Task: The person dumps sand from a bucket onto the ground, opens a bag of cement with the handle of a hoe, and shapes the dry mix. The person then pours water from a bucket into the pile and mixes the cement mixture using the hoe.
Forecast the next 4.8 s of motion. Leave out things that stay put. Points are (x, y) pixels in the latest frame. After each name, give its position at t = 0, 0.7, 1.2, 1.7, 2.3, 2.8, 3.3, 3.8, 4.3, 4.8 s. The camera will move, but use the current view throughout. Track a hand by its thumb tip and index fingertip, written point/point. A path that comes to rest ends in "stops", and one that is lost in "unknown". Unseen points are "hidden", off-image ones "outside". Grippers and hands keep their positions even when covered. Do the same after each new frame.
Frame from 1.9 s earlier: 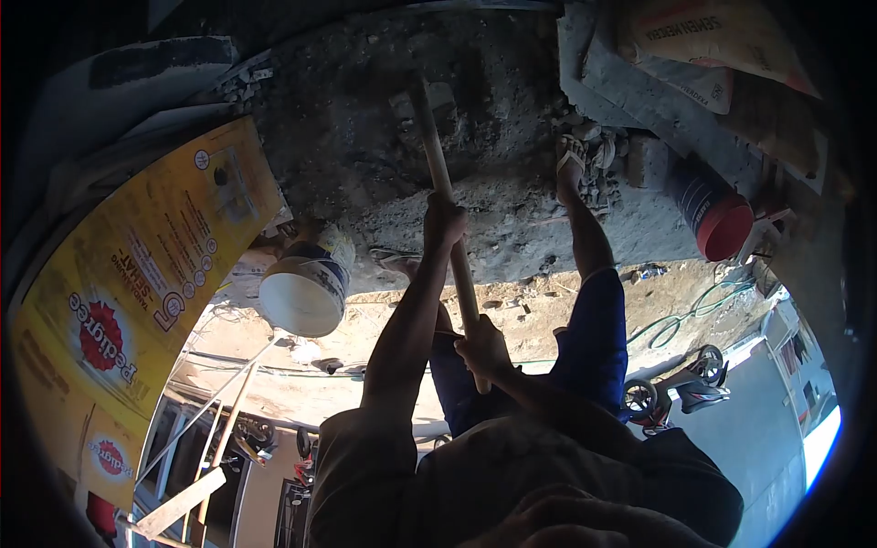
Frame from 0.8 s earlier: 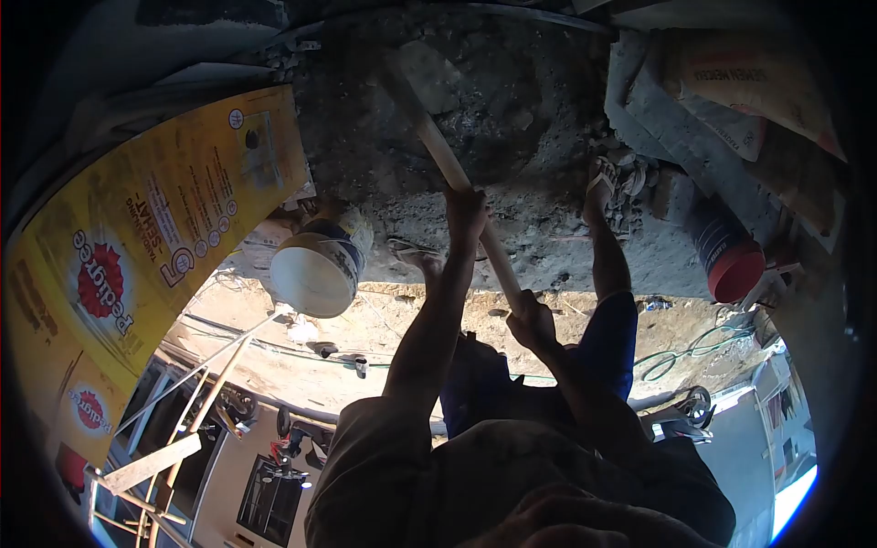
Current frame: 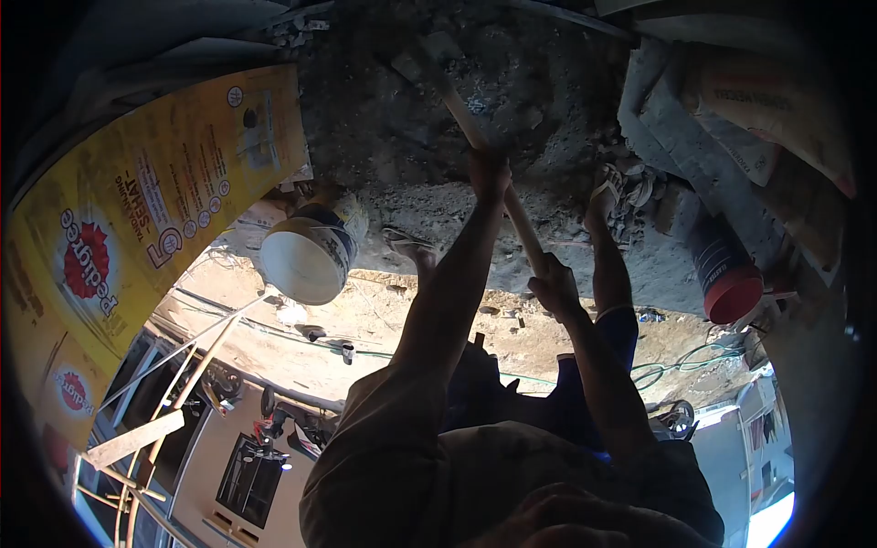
wooden-handled hoe: (478, 140) (410, 126) (503, 166) (417, 143) (526, 134) (410, 157) (499, 150) (429, 151) (460, 175) (546, 159)
left hand: (504, 156)/(489, 152) (428, 123)/(424, 129) (532, 184)/(507, 178) (419, 124)/(410, 130) (565, 140)/(547, 144) (447, 145)/(435, 152) (535, 135)/(534, 141) (460, 149)/(446, 155) (491, 155)/(491, 156) (589, 162)/(581, 160)
right hand: (535, 281)/(542, 265) (492, 245)/(497, 227) (576, 311)/(581, 296) (507, 227)/(510, 210) (663, 250)/(663, 235) (548, 244)/(548, 227) (666, 199)/(661, 184) (563, 251)/(560, 232) (597, 234)/(598, 213) (699, 271)/(695, 252)

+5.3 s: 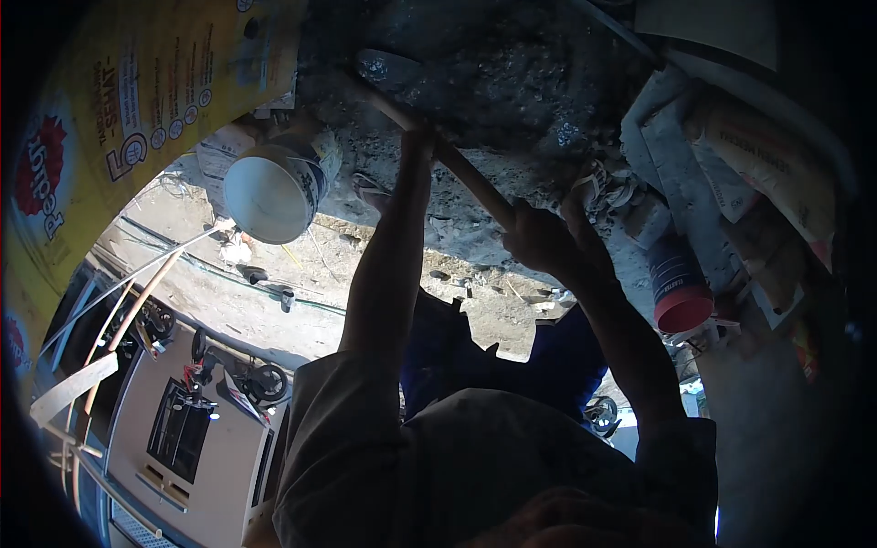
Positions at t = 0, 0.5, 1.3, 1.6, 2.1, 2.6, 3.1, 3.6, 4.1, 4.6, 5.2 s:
wooden-handled hoe: (422, 133) (540, 152) (515, 140) (480, 143) (527, 107) (496, 114) (566, 114) (454, 156) (506, 119) (440, 138) (498, 167)
left hand: (437, 119)/(436, 121) (565, 153)/(562, 155) (526, 165)/(515, 158) (497, 171)/(479, 161) (534, 132)/(522, 129) (522, 138)/(512, 135) (567, 134)/(555, 127) (458, 191)/(443, 182) (506, 137)/(498, 131) (452, 173)/(438, 169) (517, 197)/(509, 195)
right hand: (511, 241)/(523, 225) (657, 267)/(659, 252) (514, 300)/(522, 285) (497, 306)/(508, 292) (506, 264)/(515, 253) (529, 280)/(539, 265) (538, 260)/(544, 251) (408, 320)/(422, 311) (455, 262)/(464, 256) (419, 318)/(430, 308) (519, 317)/(530, 307)

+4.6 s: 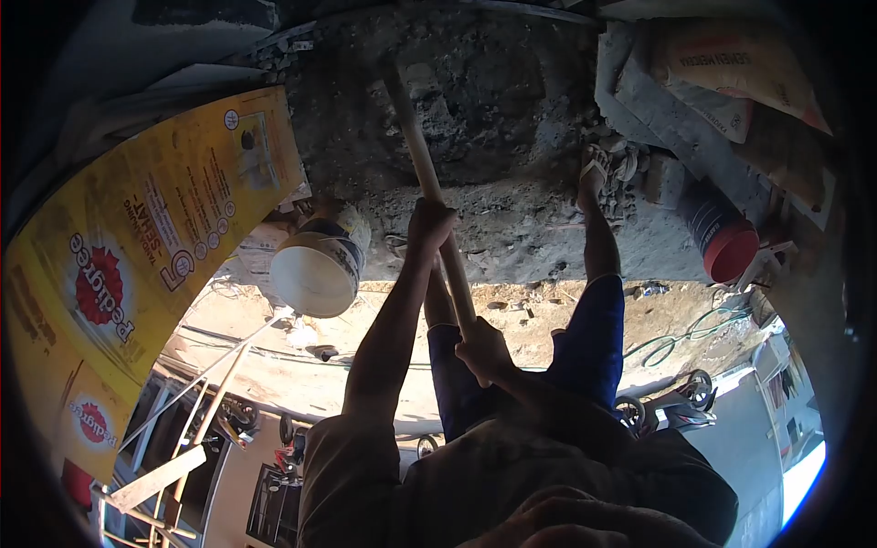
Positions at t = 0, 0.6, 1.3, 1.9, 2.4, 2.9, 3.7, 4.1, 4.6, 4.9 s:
wooden-handled hoe: (429, 185) (492, 190) (369, 106) (464, 165) (440, 104) (478, 201) (468, 195) (440, 188) (430, 184) (446, 182)
white plastic bucket with blue and yellow label: (319, 264) (319, 264) (319, 264) (319, 264) (319, 264) (319, 264) (319, 264) (319, 264) (308, 248) (345, 211)
left hand: (451, 210)/(440, 211) (520, 210)/(513, 210) (386, 101)/(384, 105) (495, 178)/(489, 177) (461, 108)/(454, 109) (507, 230)/(490, 220) (498, 209)/(477, 207) (338, 307)/(359, 296) (325, 288)/(328, 287) (333, 243)/(323, 253)
right hand: (460, 343)/(468, 332) (556, 317)/(564, 304) (441, 198)/(445, 185) (547, 272)/(550, 260) (529, 202)/(529, 186) (522, 341)/(530, 328) (554, 318)/(559, 305) (487, 299)/(493, 286) (482, 286)/(486, 270) (489, 284)/(494, 264)

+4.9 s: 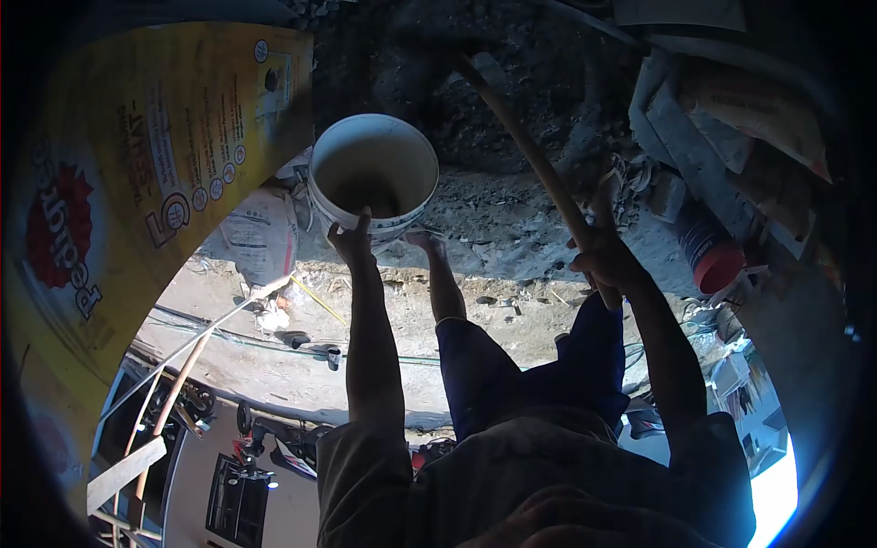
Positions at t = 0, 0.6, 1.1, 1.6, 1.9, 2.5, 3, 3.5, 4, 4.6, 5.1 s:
wooden-handled hoe: (537, 159) (553, 158) (543, 159) (519, 165) (520, 159) (534, 94) (501, 153) (527, 154) (457, 64) (520, 86) (527, 163)
white plastic bucket with blue and yellow label: (373, 178) (438, 157) (377, 187) (332, 242) stops
left hand: (366, 211)/(344, 223) (478, 141)/(421, 159) (345, 232)/(344, 236) (305, 268)/(300, 272) (515, 171)/(506, 170) (537, 101)/(532, 104) (521, 167)/(511, 166) (546, 167)/(534, 165) (468, 59)/(464, 59) (533, 85)/(522, 86) (558, 184)/(545, 179)
right hand: (574, 267)/(574, 249) (573, 267)/(579, 258) (577, 269)/(575, 247) (547, 280)/(553, 264) (557, 306)/(570, 289) (589, 238)/(595, 223) (573, 317)/(577, 297) (601, 284)/(605, 269) (582, 124)/(579, 113) (621, 164)/(622, 151) (590, 292)/(593, 277)

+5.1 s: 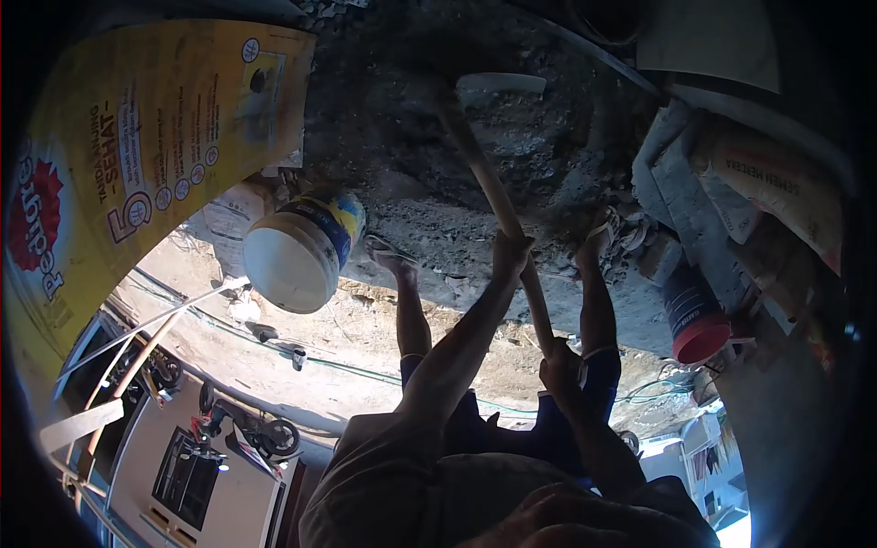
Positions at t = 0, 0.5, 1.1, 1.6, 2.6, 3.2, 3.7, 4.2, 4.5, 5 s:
wooden-handled hoe: (503, 208) (398, 153) (531, 225) (377, 163) (435, 195) (390, 218) (471, 222) (438, 223) (388, 248) (408, 251)
white plastic bucket with blue and yellow label: (303, 252) (303, 252) (303, 252) (303, 252) (303, 252) (303, 252) (303, 252) (303, 252) (303, 252) (282, 277)
left hand: (532, 237)/(520, 229) (412, 140)/(409, 143) (571, 247)/(557, 237) (410, 182)/(384, 171) (473, 224)/(437, 201) (420, 230)/(399, 221) (511, 216)/(489, 215) (466, 244)/(442, 233) (324, 294)/(347, 278) (294, 320)/(301, 313)
right hand: (547, 357)/(553, 343) (498, 224)/(501, 217) (622, 343)/(627, 334) (428, 290)/(432, 286) (499, 346)/(505, 336) (437, 330)/(445, 325) (559, 334)/(566, 320) (506, 368)/(512, 356) (426, 339)/(430, 329) (475, 341)/(479, 332)

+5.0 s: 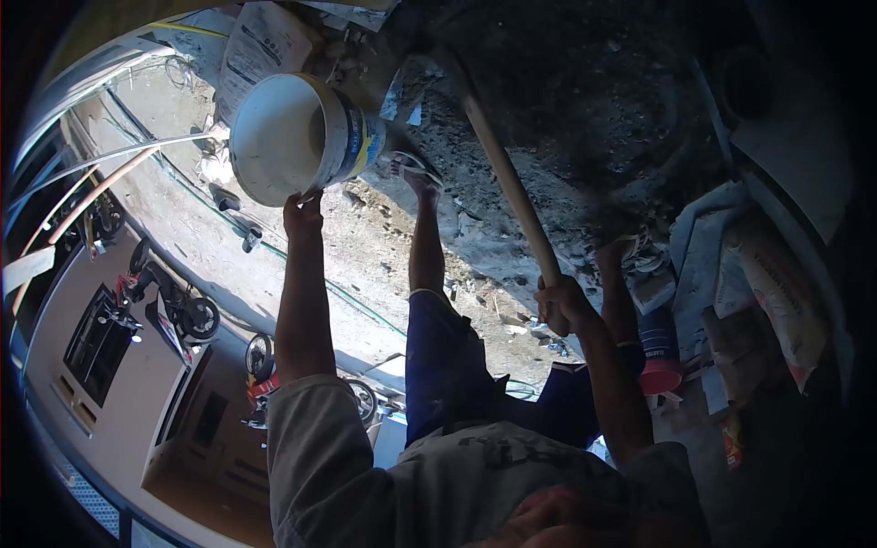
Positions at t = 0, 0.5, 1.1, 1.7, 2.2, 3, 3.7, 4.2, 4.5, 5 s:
wooden-handled hoe: (503, 171) (580, 215) (621, 263) (531, 197) (659, 215) (607, 209) (622, 252) (622, 160) (710, 199) (578, 260)
white plastic bucket with blue and yellow label: (302, 138) (327, 102) (334, 104) stops
left hand: (298, 194)/(308, 189) (369, 147)/(362, 147) (632, 244)/(632, 245) (539, 184)/(527, 186) (676, 219)/(667, 209) (588, 189)/(587, 189) (627, 241)/(623, 237) (594, 130)/(577, 131) (728, 208)/(672, 182) (583, 246)/(569, 243)
right hand: (538, 298)/(542, 289) (639, 339)/(644, 327) (691, 420)/(697, 394) (611, 310)/(613, 301) (741, 373)/(742, 350) (695, 301)/(696, 280) (728, 370)/(728, 335) (714, 261)/(708, 240) (774, 371)/(776, 346) (656, 342)/(655, 331)

